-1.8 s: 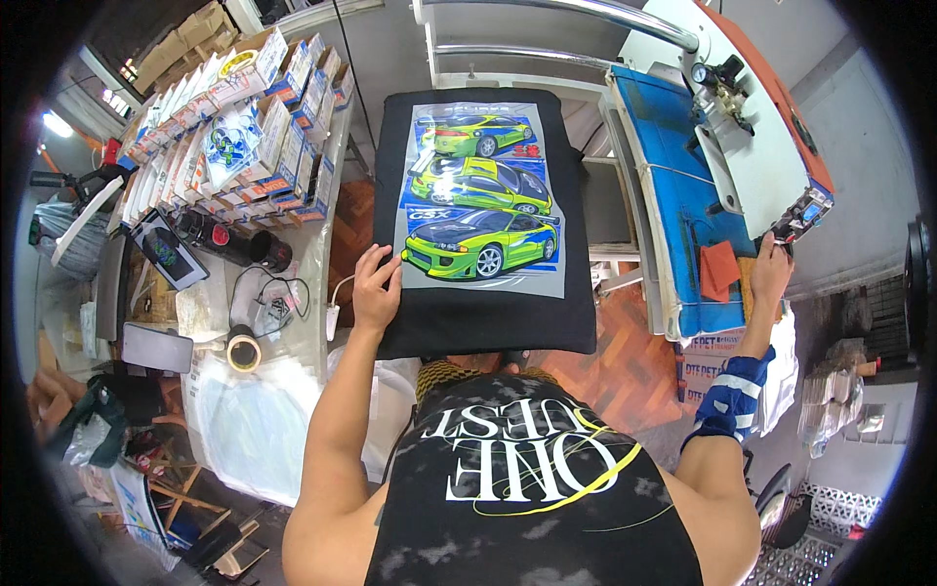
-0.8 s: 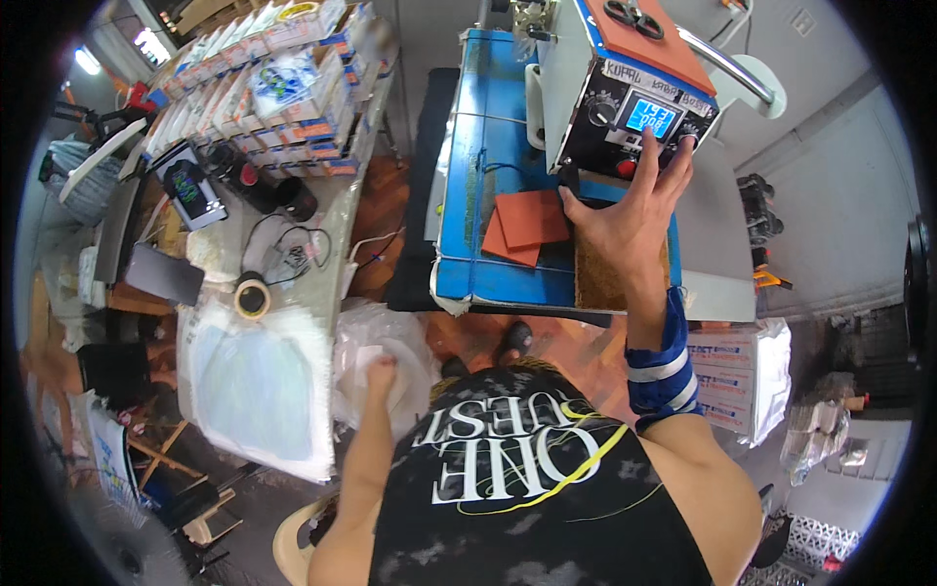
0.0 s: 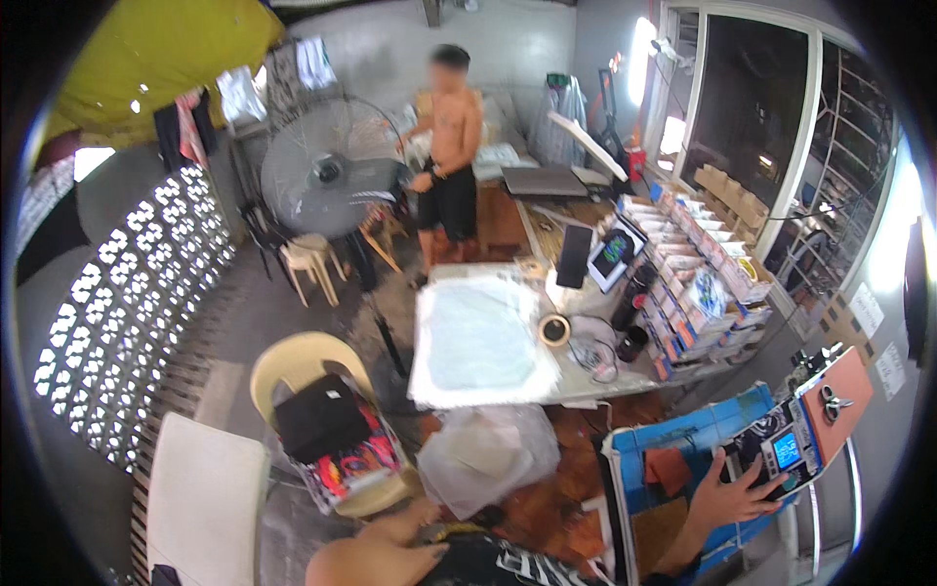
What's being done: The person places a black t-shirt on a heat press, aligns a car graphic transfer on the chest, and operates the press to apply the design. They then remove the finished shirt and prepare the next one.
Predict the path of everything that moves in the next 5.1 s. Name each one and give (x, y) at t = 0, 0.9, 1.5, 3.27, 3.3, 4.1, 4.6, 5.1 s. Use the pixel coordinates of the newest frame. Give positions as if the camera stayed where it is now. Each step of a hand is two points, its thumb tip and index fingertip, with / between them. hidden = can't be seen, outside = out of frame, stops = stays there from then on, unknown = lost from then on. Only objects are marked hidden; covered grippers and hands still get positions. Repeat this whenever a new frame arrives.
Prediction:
left hand: (441, 515)/(436, 514) (407, 561)/(409, 559) (258, 584)/(253, 580) (426, 581)/(429, 579) (430, 579)/(433, 577) (479, 508)/(482, 504) (473, 496)/(475, 492) (500, 528)/(507, 523)
right hand: (729, 444)/(769, 447) (711, 461)/(732, 445) (703, 434)/(731, 408) (698, 461)/(714, 458) (697, 461)/(712, 459) (714, 467)/(731, 471) (711, 457)/(726, 462) (691, 451)/(707, 451)

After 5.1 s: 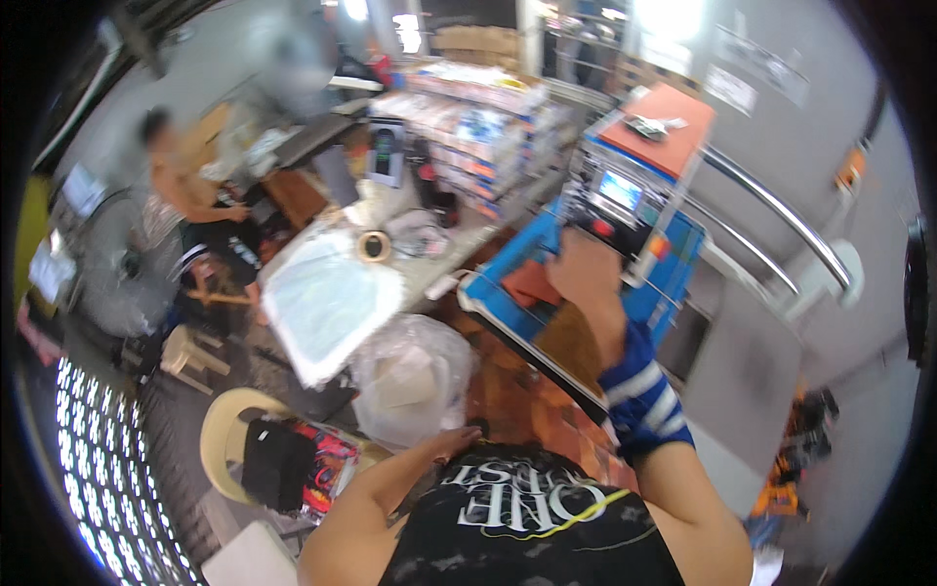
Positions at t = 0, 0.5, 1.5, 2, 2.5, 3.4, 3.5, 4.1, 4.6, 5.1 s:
black t-shirt with green car graphic: hidden hidden hidden hidden (599, 290) (599, 290) (599, 290) (592, 286) (542, 294) outside
sliding heat press head with blue platen: (608, 234) (608, 234) (608, 234) (619, 234) (678, 264) (795, 367) (782, 351) (785, 361) stops
left hand: (475, 435)/(480, 428) (492, 465)/(487, 461) (458, 442)/(456, 445) (454, 426)/(442, 422) (460, 407)/(460, 401) (450, 356)/(451, 361) (447, 330)/(450, 336) (456, 267)/(460, 272) (375, 328)/(404, 308) unknown
right hand: (552, 257)/(570, 248) (556, 258)/(576, 241) (563, 259)/(585, 248) (569, 262)/(593, 252) (643, 308)/(663, 323) (808, 425)/(809, 441) (792, 413)/(799, 417) (623, 411)/(618, 415) (751, 187)/(749, 177) (142, 419)/(141, 424)

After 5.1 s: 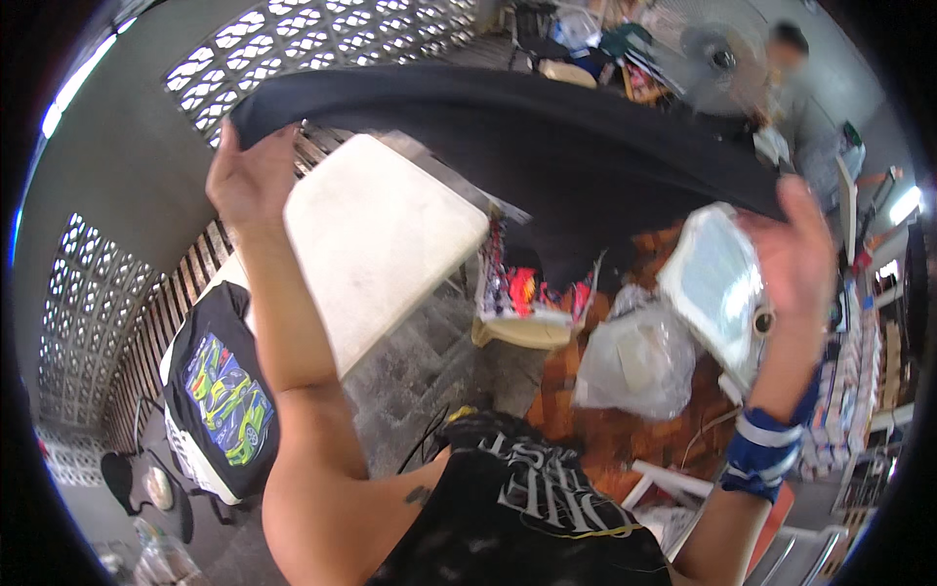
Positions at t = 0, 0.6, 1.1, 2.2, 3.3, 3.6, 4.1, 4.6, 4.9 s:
black t-shirt with green car graphic: (534, 154) (358, 231) (390, 220) (390, 220) (390, 220) (390, 220) (390, 220) hidden hidden
plain black t-shirt: (558, 230) (558, 230) (558, 230) (627, 377) (616, 484) (627, 476) (644, 477) (694, 480) (723, 504)
thin cardboard sheet: hidden hidden hidden hidden (657, 447) (633, 355) (648, 366) stops
left hand: (217, 136)/(240, 96) (348, 319)/(329, 301) (515, 260)/(513, 251) (608, 409)/(601, 416) (634, 424)/(632, 425) (619, 334)/(608, 336) (629, 458)/(652, 467) (734, 417)/(734, 415) (764, 434)/(780, 412)
right hand: (793, 193)/(778, 178) (501, 310)/(515, 306) (560, 549)/(559, 551) (645, 432)/(630, 421) (626, 516)/(635, 509) (630, 521)/(634, 518) (664, 489)/(671, 490) (690, 536)/(692, 549) (683, 585)/outside

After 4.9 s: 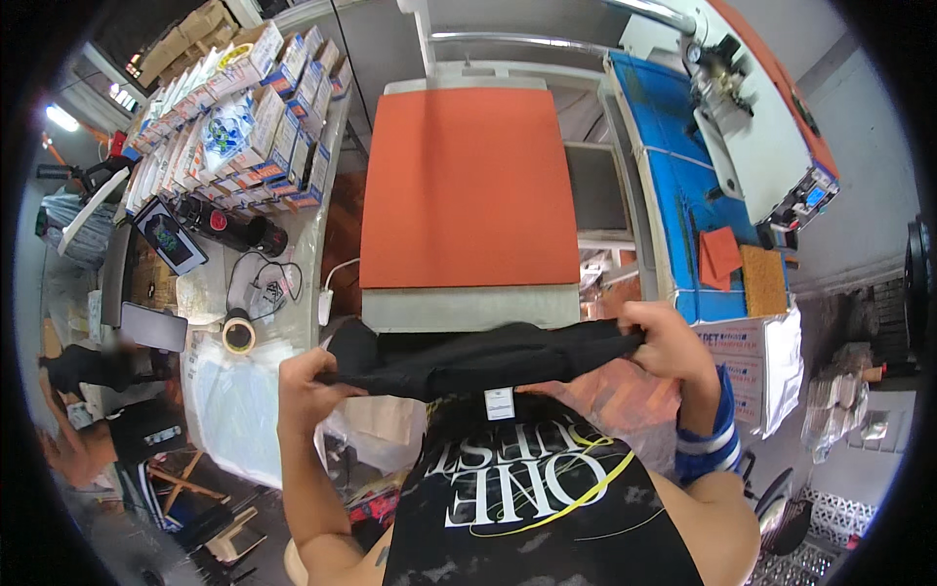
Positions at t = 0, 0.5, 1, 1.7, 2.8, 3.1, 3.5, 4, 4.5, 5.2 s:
plain black t-shirt: (483, 360) (443, 314) (441, 186) (469, 222) (481, 275) (475, 264) stops
left hand: (367, 389)/(322, 380) (276, 315)/(274, 306) (316, 134)/(302, 116) (337, 215)/(350, 214) (343, 334)/(350, 338) (355, 282)/(364, 286) (359, 278)/(364, 285) (349, 292)/(361, 304) (417, 197)/(411, 177) (426, 203)/(410, 172)
right hand: (622, 345)/(633, 337) (643, 308)/(644, 300) (571, 119)/(584, 99) (599, 206)/(581, 219) (622, 318)/(612, 314) (596, 271)/(584, 286) (576, 274)/(583, 281) (600, 299)/(586, 306) (522, 194)/(543, 173) (502, 209)/(532, 174)

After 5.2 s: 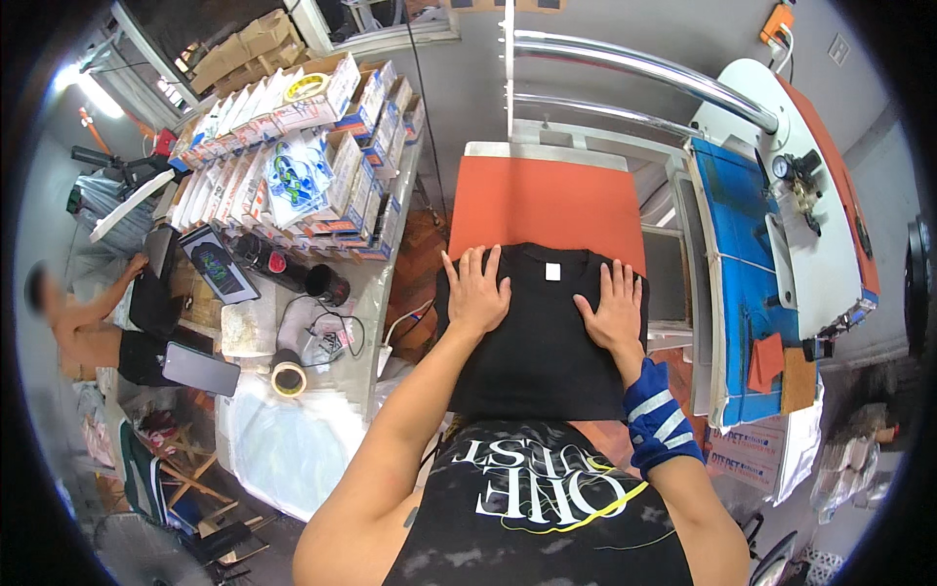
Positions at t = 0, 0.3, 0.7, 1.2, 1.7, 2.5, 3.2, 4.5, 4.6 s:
plain black t-shirt: (542, 334) (545, 332) (545, 332) (545, 332) (545, 332) (536, 343) (539, 342) (535, 347) (535, 353)
small red silicone pad: (769, 356) (769, 356) (769, 356) (773, 369) (553, 355) (550, 242) hidden hidden hidden
left hand: (507, 280)/(494, 247) (518, 279)/(503, 242) (505, 277)/(486, 239) (491, 273)/(476, 245) (547, 352)/(550, 340) (542, 253)/(546, 239) (539, 256)/(535, 247) (537, 305)/(525, 290) (538, 302)/(527, 288)
right hand: (579, 296)/(610, 264) (584, 296)/(615, 266) (751, 341)/(754, 337) (782, 361)/(798, 366) (552, 358)/(556, 351) (561, 264)/(564, 249) (570, 262)/(573, 255) (556, 301)/(562, 284) (552, 299)/(557, 280)

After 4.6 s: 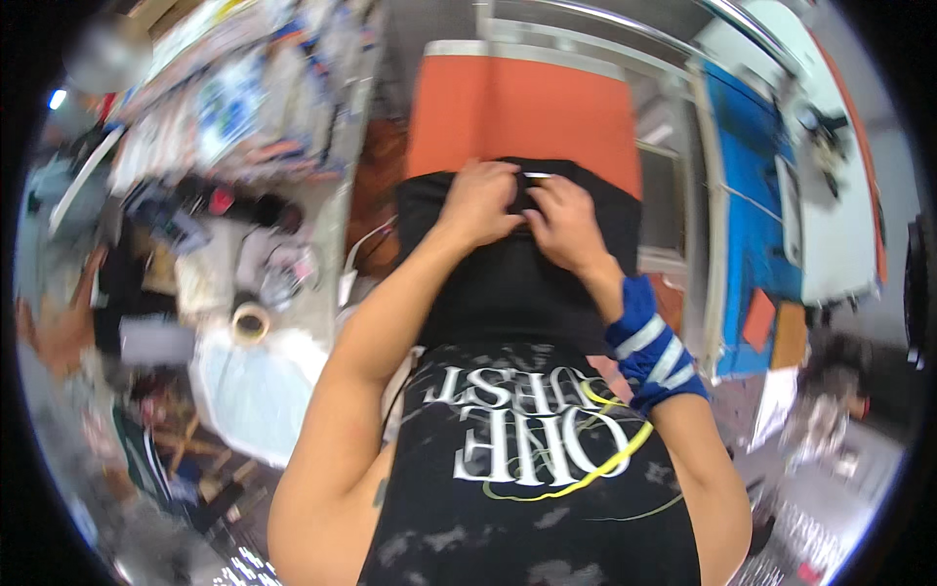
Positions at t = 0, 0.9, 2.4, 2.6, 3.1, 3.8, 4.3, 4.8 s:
plain black t-shirt: (512, 271) (506, 242) stops
small label transfer: hidden hidden hidden (143, 137) (142, 136) (137, 134) (133, 133) (198, 116)
left hand: (517, 215)/(504, 198) (268, 247)/(267, 257) (138, 141)/(136, 144) (139, 144)/(137, 140) (144, 130)/(145, 145) (144, 134)/(143, 141) (124, 141)/(129, 141) (191, 131)/(192, 121)
right hand: (534, 212)/(539, 191) (546, 190)/(554, 162) (530, 263)/(547, 234) unknown

